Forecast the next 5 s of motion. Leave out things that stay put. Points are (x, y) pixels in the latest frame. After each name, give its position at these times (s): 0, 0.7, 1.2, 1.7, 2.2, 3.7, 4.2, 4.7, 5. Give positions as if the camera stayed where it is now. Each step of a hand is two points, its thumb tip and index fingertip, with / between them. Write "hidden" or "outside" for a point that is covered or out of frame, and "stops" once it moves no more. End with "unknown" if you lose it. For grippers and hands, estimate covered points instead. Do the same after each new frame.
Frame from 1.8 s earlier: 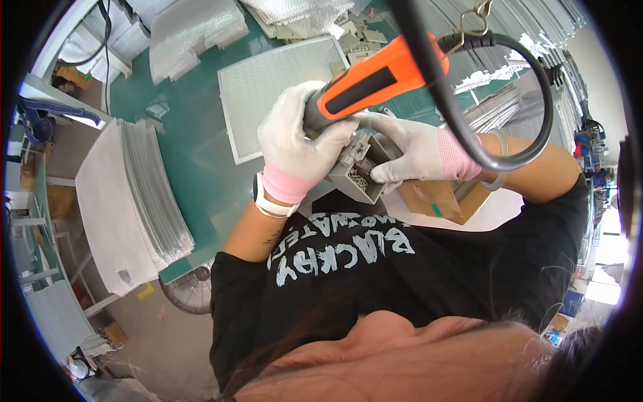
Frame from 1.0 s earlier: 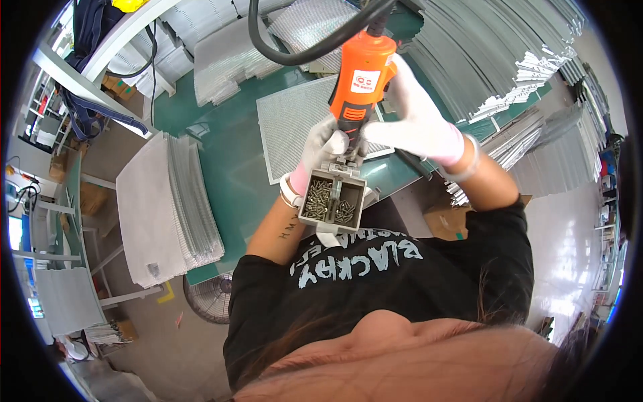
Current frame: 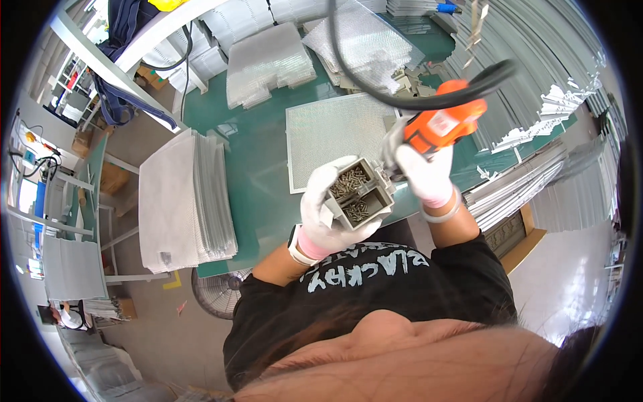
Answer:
orange electric screwdriver: (442, 123) (437, 133) (451, 121) (447, 130) (445, 114) (404, 96) (390, 87) (334, 72) (327, 89)
grey screw feeder box: (358, 195) (374, 196) (374, 201) (380, 203) (402, 218) (409, 186) (396, 174) (343, 159) (342, 176)
left hand: (380, 218)/(333, 165) (393, 216)/(352, 173) (390, 217)/(354, 177) (393, 219)/(362, 184) (408, 246)/(388, 201) (433, 189)/(420, 166) (409, 202)/(388, 132) (370, 201)/(326, 119) (366, 208)/(328, 137)
right hand: (391, 154)/(398, 105) (395, 151)/(403, 114) (408, 150)/(416, 101) (407, 154)/(410, 111) (429, 154)/(408, 103) (405, 189)/(392, 169) (404, 181)/(392, 176) (438, 149)/(433, 123) (432, 171)/(432, 163)

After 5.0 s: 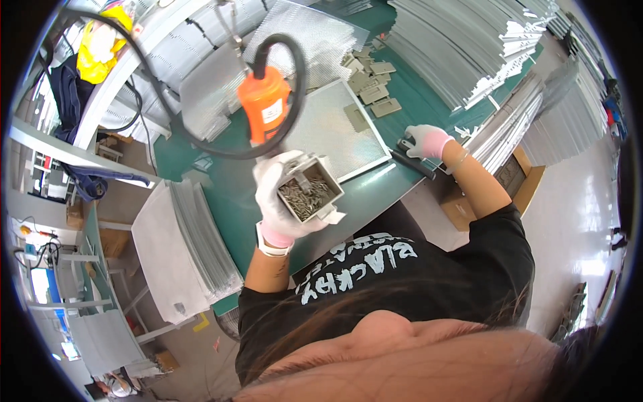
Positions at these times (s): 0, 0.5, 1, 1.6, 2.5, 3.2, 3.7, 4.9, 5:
orange electric screwdriver: (266, 109) (295, 98) (289, 103) (280, 104) (290, 104) (299, 105) (306, 107) (323, 59) (323, 57)
grey screw feeder box: (307, 191) (332, 177) (330, 184) (330, 181) (334, 187) (340, 190) (344, 195) (349, 178) (349, 177)
grey-handled manual screwdriver: (407, 144) (434, 202) (429, 163) (400, 228) (412, 237) (431, 160) (434, 132) (460, 178) (452, 174)
left hand: (344, 213)/(279, 159) (368, 198)/(305, 146) (365, 208)/(301, 152) (364, 197)/(299, 150) (371, 211)/(297, 156) (373, 212)/(306, 156) (367, 209)/(312, 161) (370, 203)/(344, 146) (370, 203)/(343, 145)
right hand: (411, 147)/(409, 138) (435, 226)/(454, 207) (422, 159)/(436, 132) (394, 244)/(411, 222) (409, 262)/(422, 237) (435, 155)/(434, 133) (470, 96)/(447, 100) (492, 222)/(488, 158) (480, 214)/(479, 152)

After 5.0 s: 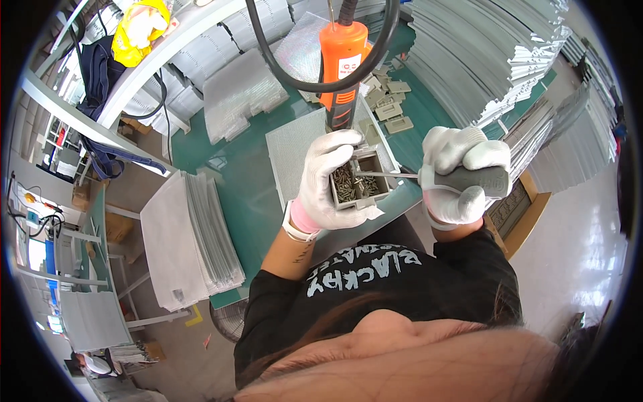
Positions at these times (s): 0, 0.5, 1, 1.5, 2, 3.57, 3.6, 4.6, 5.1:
grey screw feeder box: (358, 179) (358, 179) (358, 180) (357, 182) (357, 182) (357, 182) (357, 182) (345, 181) (347, 191)
grey-handled manual screwdriver: (449, 179) (459, 172) (465, 177) (460, 178) (455, 184) (456, 194) (452, 194) (468, 159) (421, 163)
left hand: (374, 207)/(354, 149) (378, 212)/(352, 147) (376, 209)/(353, 149) (375, 210)/(353, 152) (378, 212)/(352, 151) (380, 214)/(351, 152) (380, 215)/(351, 151) (370, 210)/(341, 145) (365, 218)/(342, 161)
right hand: (473, 212)/(473, 158) (491, 191)/(481, 149) (507, 197)/(486, 162) (492, 209)/(481, 160) (482, 212)/(477, 164) (479, 231)/(480, 180) (472, 231)/(477, 177) (498, 172)/(491, 142) (423, 162)/(413, 154)

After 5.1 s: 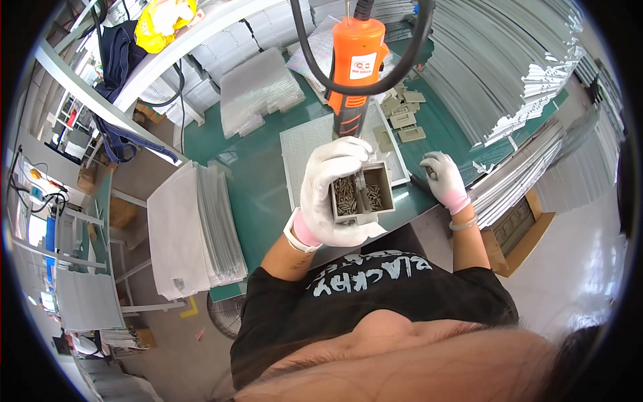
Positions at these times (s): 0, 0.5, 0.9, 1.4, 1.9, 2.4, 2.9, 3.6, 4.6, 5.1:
orange electric screwdriver: (356, 72) (356, 74) (359, 73) (361, 71) (366, 68) (366, 65) (368, 67) (372, 63) (374, 63) (382, 67)
grey screw feeder box: (361, 192) (361, 184) (360, 184) (362, 179) (365, 171) (366, 176) (371, 174) (380, 168) stops
grey feeder box lid: hidden hidden hidden (428, 173) (385, 158) (374, 167) (381, 166) (396, 147) (391, 162) (391, 161)
left hand: (375, 221)/(359, 162) (373, 212)/(360, 156) (373, 215)/(359, 159) (375, 215)/(358, 155) (383, 206)/(336, 119) (383, 194)/(331, 115) (394, 198)/(334, 117) (403, 189)/(342, 111) (383, 195)/(345, 114) (363, 158)/(361, 152)
right hand: (432, 172)/(424, 164) (435, 177)/(428, 165) (394, 216)/(391, 145) (418, 207)/(425, 134) (393, 191)/(373, 95) (389, 186)/(347, 135) (398, 187)/(358, 131) (425, 177)/(379, 113) (404, 189)/(370, 140) (413, 171)/(383, 109)

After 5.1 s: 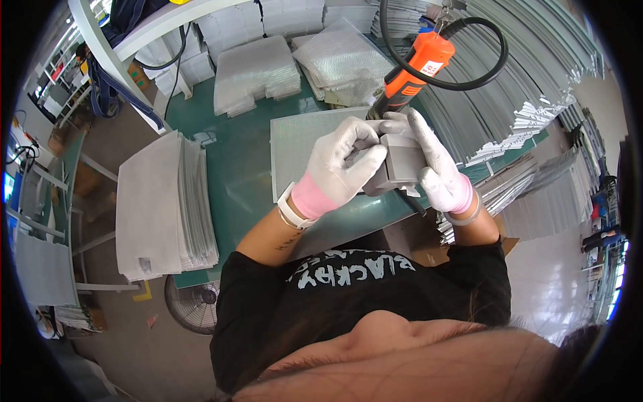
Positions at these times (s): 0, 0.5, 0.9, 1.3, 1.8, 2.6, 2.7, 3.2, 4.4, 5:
orange electric screwdriver: (414, 74) (414, 73) (419, 75) (424, 75) (426, 83) (430, 92) (429, 92) (428, 102) (428, 101) (413, 88)
grey screw feeder box: (392, 167) (389, 168) (393, 171) (395, 174) (398, 177) (403, 183) (400, 182) (404, 191) (407, 186) (396, 177)
grey feeder box lid: (404, 159) (400, 161) (403, 164) (401, 163) (409, 168) (413, 178) (409, 176) (414, 187) (417, 179) (401, 174)
left hand: (376, 152)/(374, 146) (368, 143)/(374, 147) (365, 142)/(374, 147) (365, 138)/(371, 140) (373, 146)/(382, 147) (376, 160)/(383, 165) (374, 160)/(380, 165) (383, 171)/(382, 172) (367, 187)/(379, 153) (392, 203)/(398, 161)
right hand: (424, 171)/(408, 110) (419, 173)/(404, 117) (418, 177)/(407, 119) (398, 192)/(406, 114) (402, 196)/(409, 133) (411, 212)/(420, 139) (400, 209)/(412, 139) (413, 224)/(417, 151) (418, 216)/(416, 146) (398, 206)/(399, 136)

